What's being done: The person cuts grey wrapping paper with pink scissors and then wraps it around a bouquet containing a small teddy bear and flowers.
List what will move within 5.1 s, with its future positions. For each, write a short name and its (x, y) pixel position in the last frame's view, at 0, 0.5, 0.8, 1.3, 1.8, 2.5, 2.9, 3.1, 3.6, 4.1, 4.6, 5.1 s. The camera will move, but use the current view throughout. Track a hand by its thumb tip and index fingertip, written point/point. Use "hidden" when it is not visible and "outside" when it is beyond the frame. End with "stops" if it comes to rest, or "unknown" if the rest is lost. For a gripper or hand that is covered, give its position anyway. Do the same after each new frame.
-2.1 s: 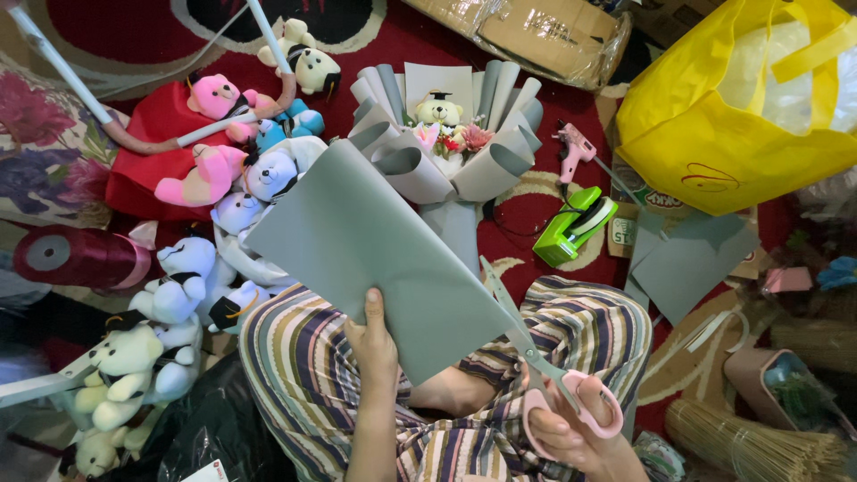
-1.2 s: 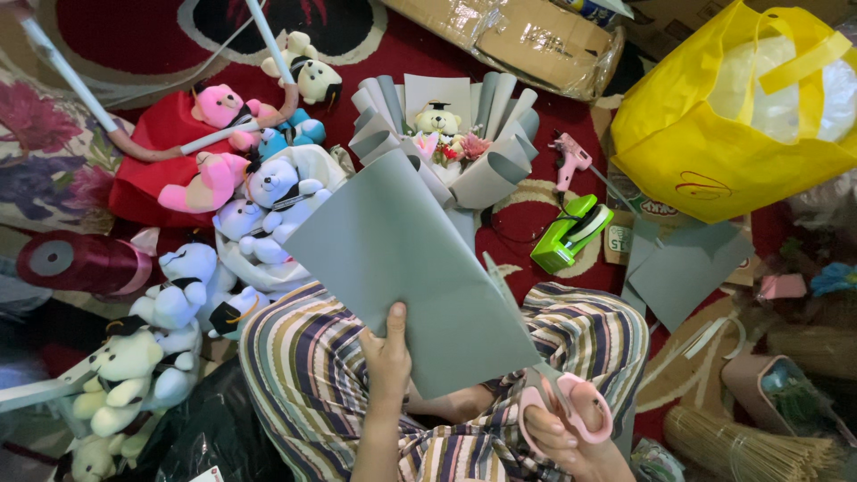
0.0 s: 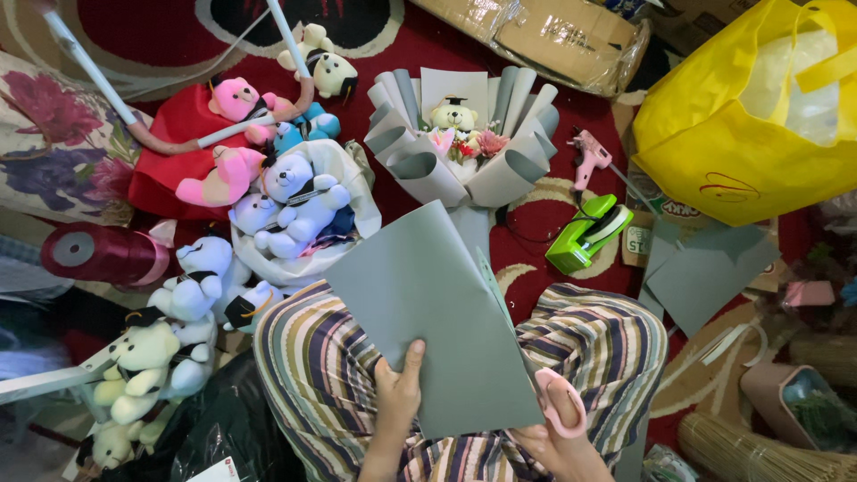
pink-handled scissors: (541, 376) (534, 373) (535, 372) (544, 354) (579, 331) (656, 328) (665, 344) (667, 394) (773, 439) (800, 456) (821, 472) (822, 465)
grey wrapping paper sheet: (435, 319) (434, 325) (438, 327) (464, 342) (471, 371) (445, 277) (455, 292) (486, 316) (616, 355) (661, 361) (699, 367) (727, 391)
left hand: (417, 343)/(418, 360) (419, 347)/(403, 384) (421, 348)/(428, 344) (441, 363)/(443, 360) (442, 379)/(433, 387) (422, 281)/(419, 288) (437, 292)/(437, 293) (462, 317)/(468, 319) (588, 337)/(577, 357) (637, 342)/(614, 361) (678, 346)/(652, 362) (710, 366)/(690, 373)
right hand: (556, 380)/(535, 400) (532, 400)/(539, 374) (534, 389)/(543, 383) (591, 350)/(588, 322) (604, 354)/(555, 301) (683, 357)/(634, 323) (653, 348)/(644, 338) (679, 419)/(643, 373) (774, 457)/(737, 418) outside/(781, 436) outside/(809, 461) outside/(808, 449)

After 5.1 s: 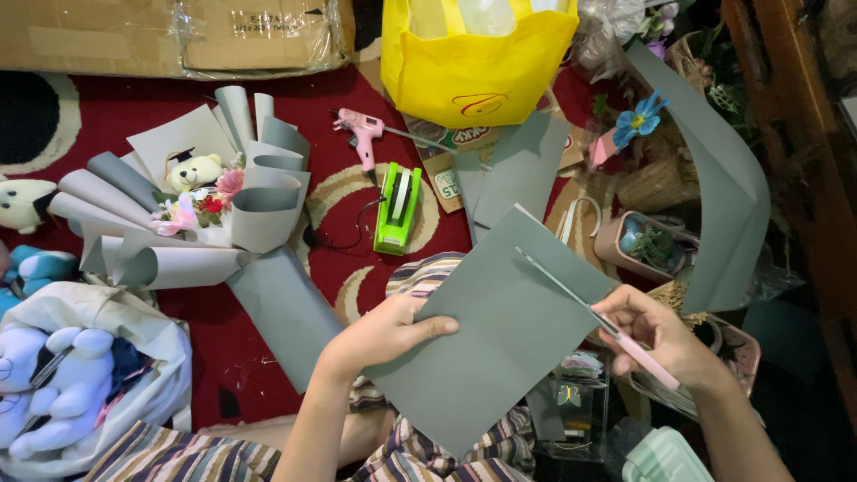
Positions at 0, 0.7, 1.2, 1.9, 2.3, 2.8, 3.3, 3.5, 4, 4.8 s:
pink-handled scissors: (611, 328) (618, 326) (625, 321) (542, 254) (496, 256) hidden hidden hidden hidden hidden
grey wrapping paper sheet: (489, 329) (502, 344) (508, 343) (284, 333) (281, 328) (254, 376) (213, 381) (177, 378) (35, 416) (49, 387)
grey wrapping paper sheet: hidden hidden hidden hidden hidden hidden (119, 382) (66, 401) outside outside
narrow grey paper strip: hidden (571, 251) (571, 239) (561, 221) stops
left hand: (456, 322)/(463, 325) (480, 328)/(456, 339) (491, 321)/(470, 335) (260, 349)/(261, 347) (251, 340)/(260, 339) (231, 381)/(239, 385) (180, 389)/(185, 393) (122, 406)/(147, 403) outside outside
right hand: (608, 372)/(599, 319) (622, 363)/(607, 317) (625, 365)/(614, 319) (532, 267)/(549, 254) (513, 291)/(517, 287) (504, 273)/(516, 273) (244, 357)/(258, 339) (215, 355)/(232, 331) (80, 376)/(97, 361) (84, 352)/(92, 346)

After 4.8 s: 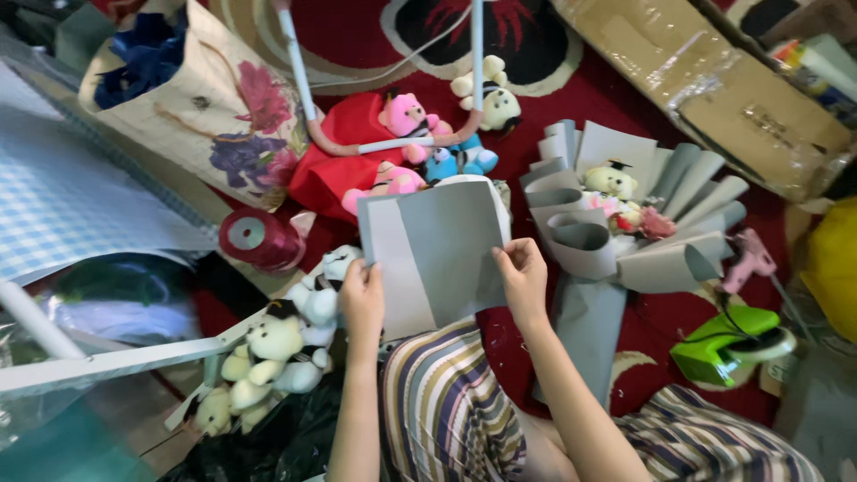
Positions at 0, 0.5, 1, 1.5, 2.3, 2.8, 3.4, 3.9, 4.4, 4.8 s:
grey wrapping paper sheet: (453, 248) (423, 269) (548, 383) (614, 401) (639, 441) (633, 447) (630, 435) (637, 430) (656, 454) (653, 435)
pale grey wrapping paper sheet: (395, 274) (392, 270) (458, 280) stops
grey wrapping paper sheet: (366, 228) (353, 246) (385, 265) stops
left hand: (378, 263)/(373, 260) (375, 291)/(357, 282) (488, 334)/(493, 335) (582, 383)/(584, 387) (652, 410)/(639, 397) (649, 417)/(638, 388) (645, 388)/(645, 393) (654, 412)/(643, 412) (669, 423)/(659, 422) (676, 400)/(668, 395)
right hand: (495, 250)/(503, 250) (502, 310)/(513, 313) (595, 412)/(616, 420) (676, 424)/(710, 396) (648, 436)/(649, 395) (636, 434)/(637, 399) (609, 446)/(613, 403) (666, 465)/(664, 405) (713, 448)/(711, 442) (684, 414)/(686, 404)

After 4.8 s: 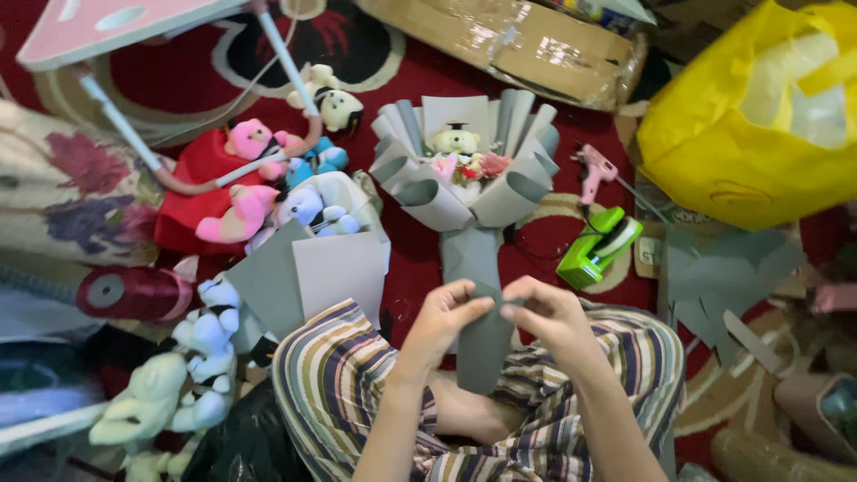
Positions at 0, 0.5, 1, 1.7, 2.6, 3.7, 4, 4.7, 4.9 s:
grey wrapping paper sheet: (482, 337) (462, 287) (457, 290) (453, 295) (461, 294) (470, 294) (469, 288) (475, 291) (476, 293)
left hand: (496, 301)/(490, 300) (472, 249)/(471, 247) (463, 242)/(462, 249) (455, 245)/(447, 245) (462, 254)/(459, 241) (471, 250)/(463, 235) (472, 253)/(460, 236) stops
right hand: (498, 310)/(496, 301) (468, 246)/(476, 240) (457, 245)/(464, 245) (462, 245)/(468, 247) (461, 240)/(468, 239) (475, 247)/(477, 240) (529, 262)/(527, 257) (597, 255)/(619, 255) (603, 257)/(625, 257)

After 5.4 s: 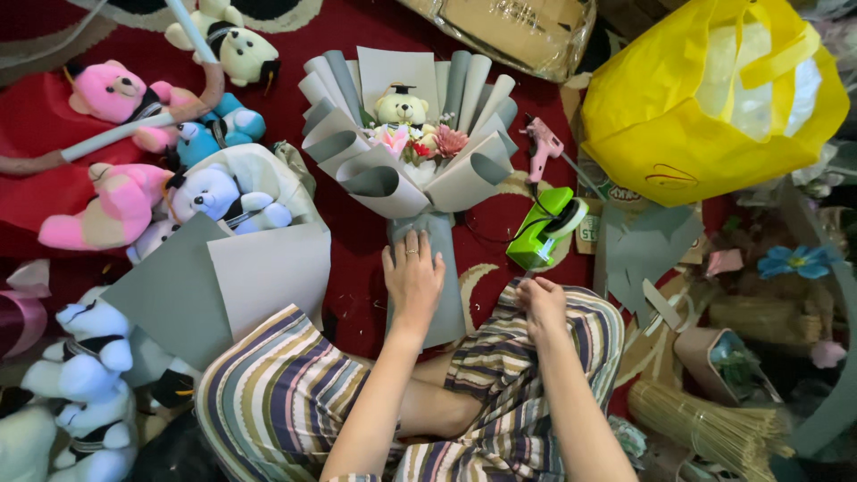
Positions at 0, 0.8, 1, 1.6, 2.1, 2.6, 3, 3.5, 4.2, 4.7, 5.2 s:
grey wrapping paper sheet: (439, 295) (408, 302) (399, 301) (393, 293) (402, 289) (406, 282) (410, 283) (414, 283) (427, 279) (433, 274) (434, 274)
right hand: (520, 282)/(537, 278) (533, 274)/(540, 271) (512, 285)/(516, 282) (431, 232)/(421, 228) (416, 227)/(412, 227) (414, 224)/(408, 224) (432, 228)/(429, 226) (435, 232)/(439, 228) (444, 225)/(456, 216) stops

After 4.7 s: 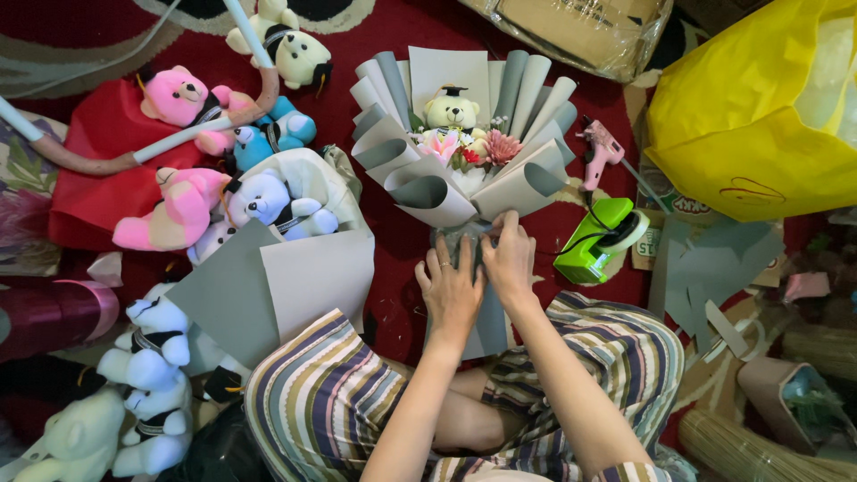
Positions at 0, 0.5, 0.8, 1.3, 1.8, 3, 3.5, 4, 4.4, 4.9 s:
pale grey wrapping paper sheet: (319, 278) (319, 278) (319, 278) (319, 278) (319, 278) (319, 278) (319, 278) (382, 307) (462, 392) (539, 334)
left hand: (479, 265)/(464, 239) (487, 266)/(464, 237) (486, 266)/(464, 238) (485, 263)/(464, 244) (484, 261)/(464, 245) (421, 256)/(414, 246) (343, 375)/(346, 325) (336, 336)/(355, 307) (420, 385)/(420, 361) (564, 454)/(498, 364)
right hand: (482, 237)/(496, 226) (484, 238)/(497, 228) (481, 238)/(495, 228) (484, 235)/(493, 237) (485, 233)/(492, 237) (499, 262)/(504, 254) (452, 388)/(437, 373) (475, 411)/(464, 395) (566, 425)/(569, 347) (520, 419)/(543, 380)

